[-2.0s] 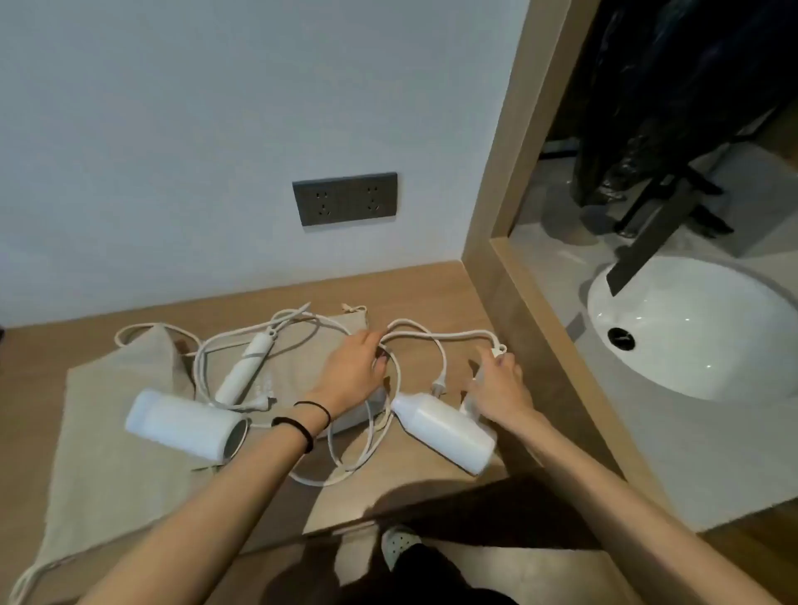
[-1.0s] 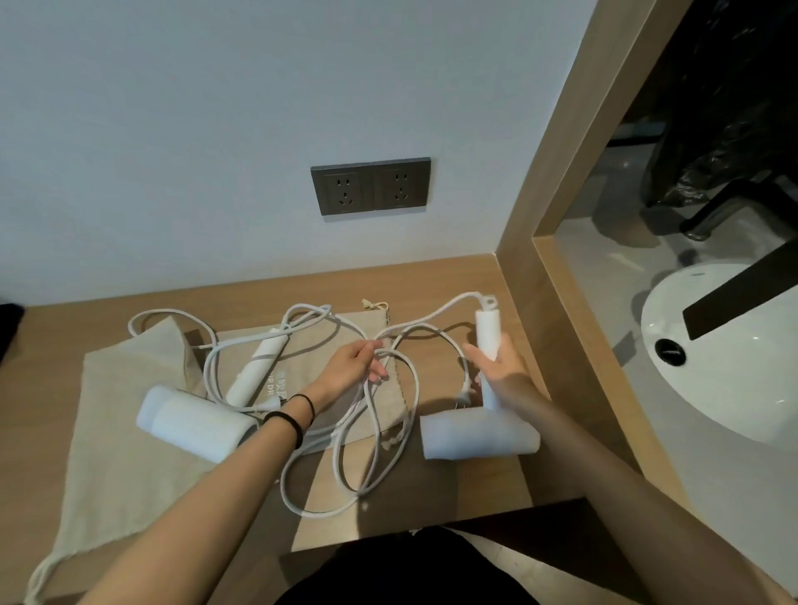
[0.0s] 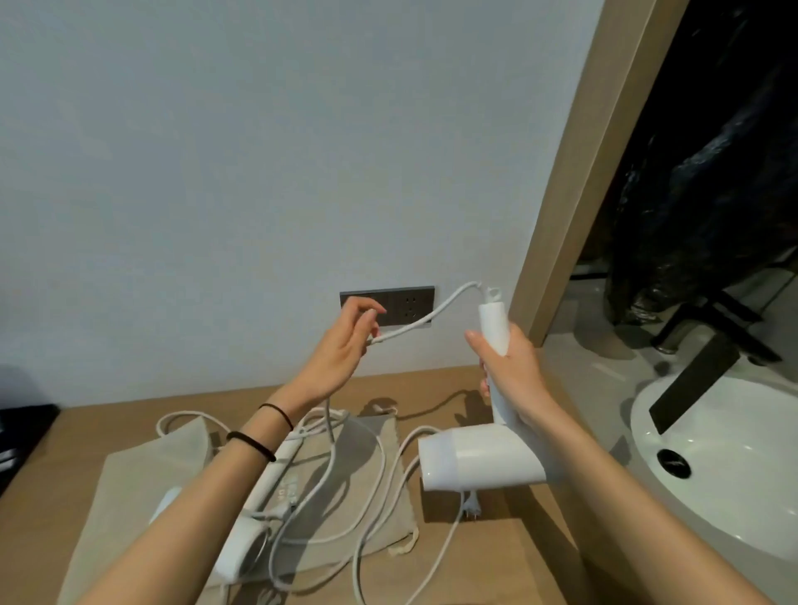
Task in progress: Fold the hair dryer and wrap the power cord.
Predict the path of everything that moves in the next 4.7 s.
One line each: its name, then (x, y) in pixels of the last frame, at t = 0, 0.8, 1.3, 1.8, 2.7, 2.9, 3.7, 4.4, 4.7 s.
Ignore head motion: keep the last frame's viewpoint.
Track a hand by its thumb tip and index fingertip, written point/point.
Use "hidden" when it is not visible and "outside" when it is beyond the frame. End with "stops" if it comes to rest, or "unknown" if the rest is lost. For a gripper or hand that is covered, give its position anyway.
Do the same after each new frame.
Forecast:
white folding hair dryer with cord: (491, 450) (470, 406) (423, 417) (448, 411) (472, 434) (448, 418) (446, 341) (440, 327) (441, 334)
left hand: (369, 309)/(384, 311) (418, 400)/(412, 350) (409, 394)/(396, 389) (375, 375)/(380, 371) (384, 388)/(380, 357) (359, 393)/(350, 362) (385, 357)/(374, 341) (390, 329)/(373, 328) (393, 334)/(375, 328)
right hand: (469, 330)/(483, 332) (504, 281)/(505, 299) (462, 323)/(471, 326) (458, 335)/(465, 336) (406, 407)/(412, 384) (418, 391)/(426, 357) (414, 328)/(443, 287) (419, 299)/(469, 276) (424, 305)/(472, 285)

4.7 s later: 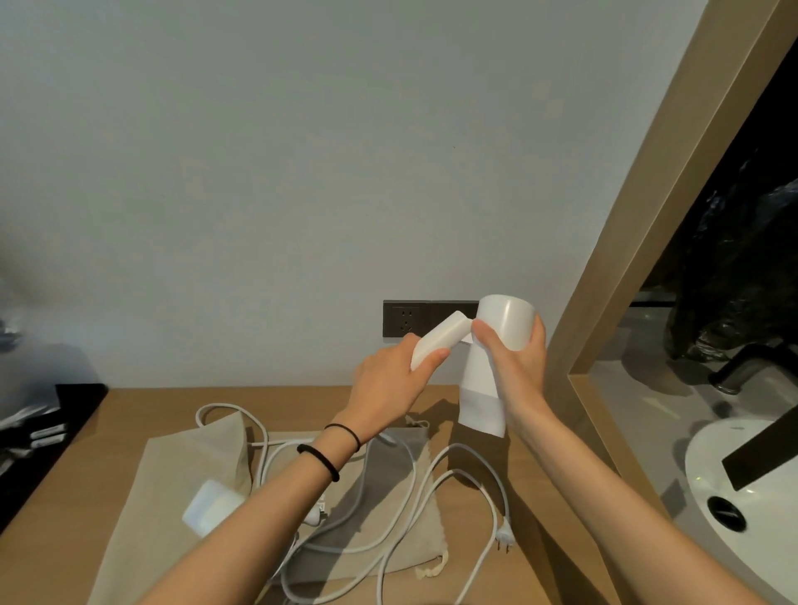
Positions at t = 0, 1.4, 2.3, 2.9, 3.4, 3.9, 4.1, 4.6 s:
white folding hair dryer with cord: (491, 354) (421, 330) (448, 342) (414, 286) (435, 317) (457, 342) (462, 337) (428, 278)
left hand: (442, 351)/(422, 342) (412, 319)/(402, 324) (423, 339)/(416, 336) (401, 293)/(386, 293) (428, 324)/(392, 297) (424, 341)/(417, 311) (437, 341)/(427, 313) (402, 283)/(410, 290)
right hand: (477, 323)/(526, 306) (448, 367)/(448, 353) (540, 266)/(517, 285) (455, 344)/(447, 334) (448, 347)/(444, 346) (496, 300)/(492, 300) (503, 278)/(495, 277) (483, 305)/(475, 329)

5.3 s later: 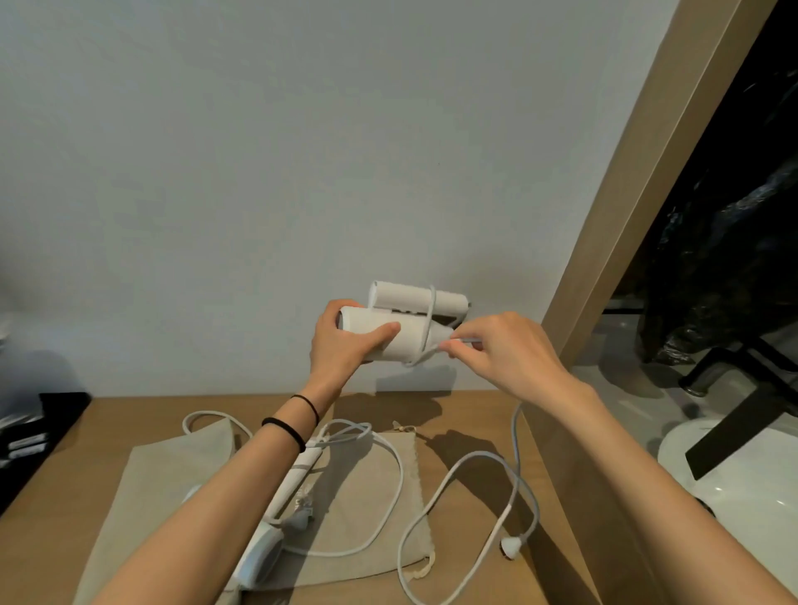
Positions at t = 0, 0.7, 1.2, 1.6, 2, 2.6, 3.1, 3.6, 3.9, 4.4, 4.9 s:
white folding hair dryer with cord: (401, 324) (430, 378) (430, 344) (396, 308) (391, 330) (398, 329) (404, 335) (424, 358) (439, 380) (447, 377) (407, 291)
left hand: (400, 324)/(364, 309) (397, 379)/(390, 345) (408, 345)/(396, 335) (374, 311)/(378, 315) (374, 327)/(353, 333) (383, 324)/(373, 337) (390, 329)/(372, 337) (415, 359)/(391, 334) (420, 379)/(406, 342) (415, 378)/(411, 340) (383, 300)/(389, 304)
right hand: (438, 337)/(441, 347) (468, 305)/(472, 321) (479, 319)/(464, 309) (449, 342)/(429, 346) (425, 381)/(428, 394) (439, 393)/(439, 404) (452, 384)/(448, 398) (471, 343)/(477, 363) (467, 328)/(473, 345) (480, 305)/(488, 334) (444, 342)/(445, 369)

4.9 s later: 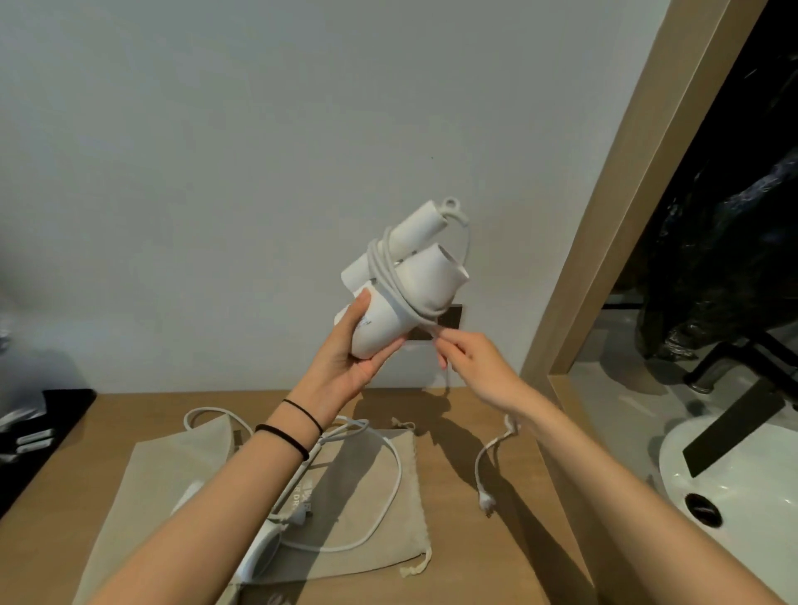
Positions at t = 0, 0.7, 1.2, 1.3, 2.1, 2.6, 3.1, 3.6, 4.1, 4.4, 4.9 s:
white folding hair dryer with cord: (399, 287) (380, 321) (400, 360) (405, 368) (430, 320) (386, 300) (389, 342) (407, 399) (408, 504) (409, 496) (406, 494)
left hand: (374, 296)/(381, 300) (368, 321)/(337, 311) (388, 369)/(367, 330) (391, 376)/(375, 332) (396, 321)/(392, 305) (363, 299)/(362, 301) (389, 345)/(358, 319) (394, 395)/(376, 367) (398, 492)/(387, 465) (394, 466)/(387, 447) (399, 464)/(403, 456)
right hand: (437, 338)/(437, 366) (412, 350)/(416, 362) (434, 305)/(449, 322) (438, 306)/(453, 320) (468, 334)/(463, 329) (423, 363)/(415, 379) (421, 342)/(428, 360) (438, 352)/(441, 361) (431, 446)/(429, 462) (447, 430)/(437, 446) (426, 423)/(423, 435)

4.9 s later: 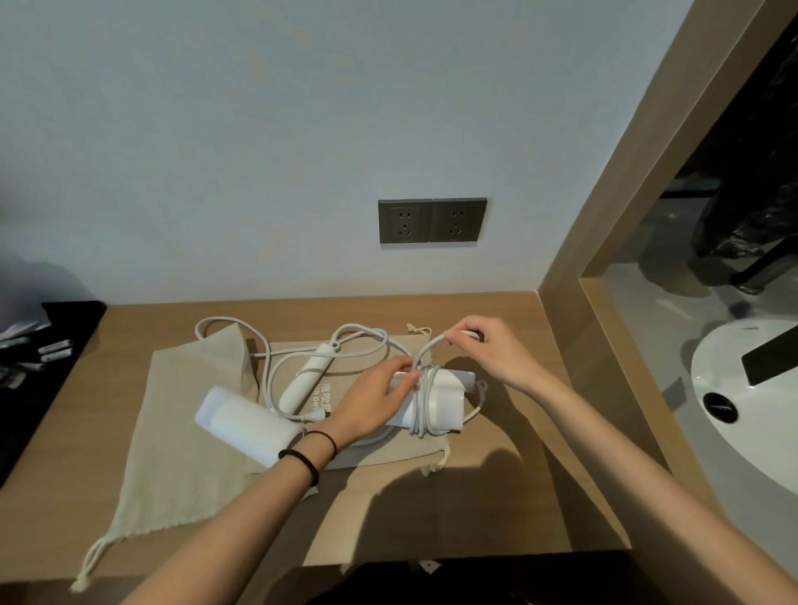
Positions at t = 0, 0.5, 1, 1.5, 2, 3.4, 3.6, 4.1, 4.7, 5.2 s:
white folding hair dryer with cord: (424, 399) (418, 401) (421, 400) (426, 404) (436, 399) (426, 396) (426, 398) (434, 405) (443, 401) (444, 405)
left hand: (416, 371)/(420, 363) (421, 344)/(433, 346) (461, 318)/(467, 322) (463, 363)/(462, 364) (471, 373)/(468, 370) (455, 371)/(460, 350) (455, 367)/(458, 352) (454, 363)/(455, 361) (454, 442)/(452, 377) (420, 445)/(438, 384)
right hand: (445, 331)/(441, 342) (466, 358)/(468, 366) (467, 339)/(475, 324) (476, 404)/(472, 401) (480, 384)/(477, 384) (476, 373)/(472, 353) (484, 377)/(472, 355) (476, 382)/(472, 374) (491, 388)/(494, 390) (528, 385)/(528, 377)

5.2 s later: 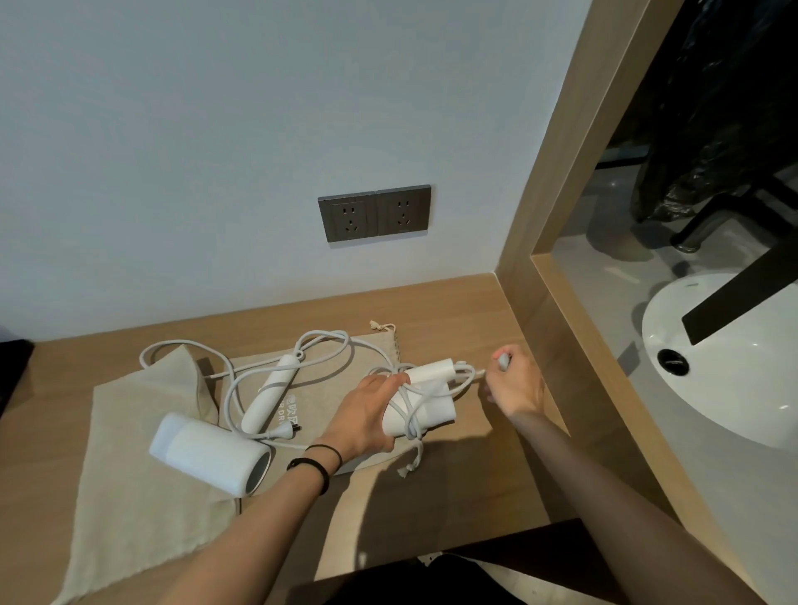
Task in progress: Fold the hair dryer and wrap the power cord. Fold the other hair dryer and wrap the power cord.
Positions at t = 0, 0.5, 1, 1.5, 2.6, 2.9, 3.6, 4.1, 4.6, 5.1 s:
white folding hair dryer with cord: (413, 400) (412, 404) (407, 406) (419, 382) (461, 364) (450, 359) (459, 330) (477, 297) (478, 298) (480, 316)
left hand: (392, 444)/(404, 379) (409, 441)/(380, 349) (368, 442)/(382, 365) (379, 391)/(391, 326) (412, 359)/(442, 335) (430, 348)/(422, 319) (453, 325)/(427, 303) (473, 292)/(456, 277) (453, 311)/(452, 291) (307, 368)/(303, 339)
right hand: (493, 368)/(491, 361) (478, 387)/(474, 392) (503, 387)/(496, 393) (480, 348)/(480, 366) (504, 379)/(505, 381) (463, 402)/(473, 354) (457, 369)/(472, 329) (474, 334)/(489, 299) (478, 335)/(490, 297) (390, 375)/(374, 343)

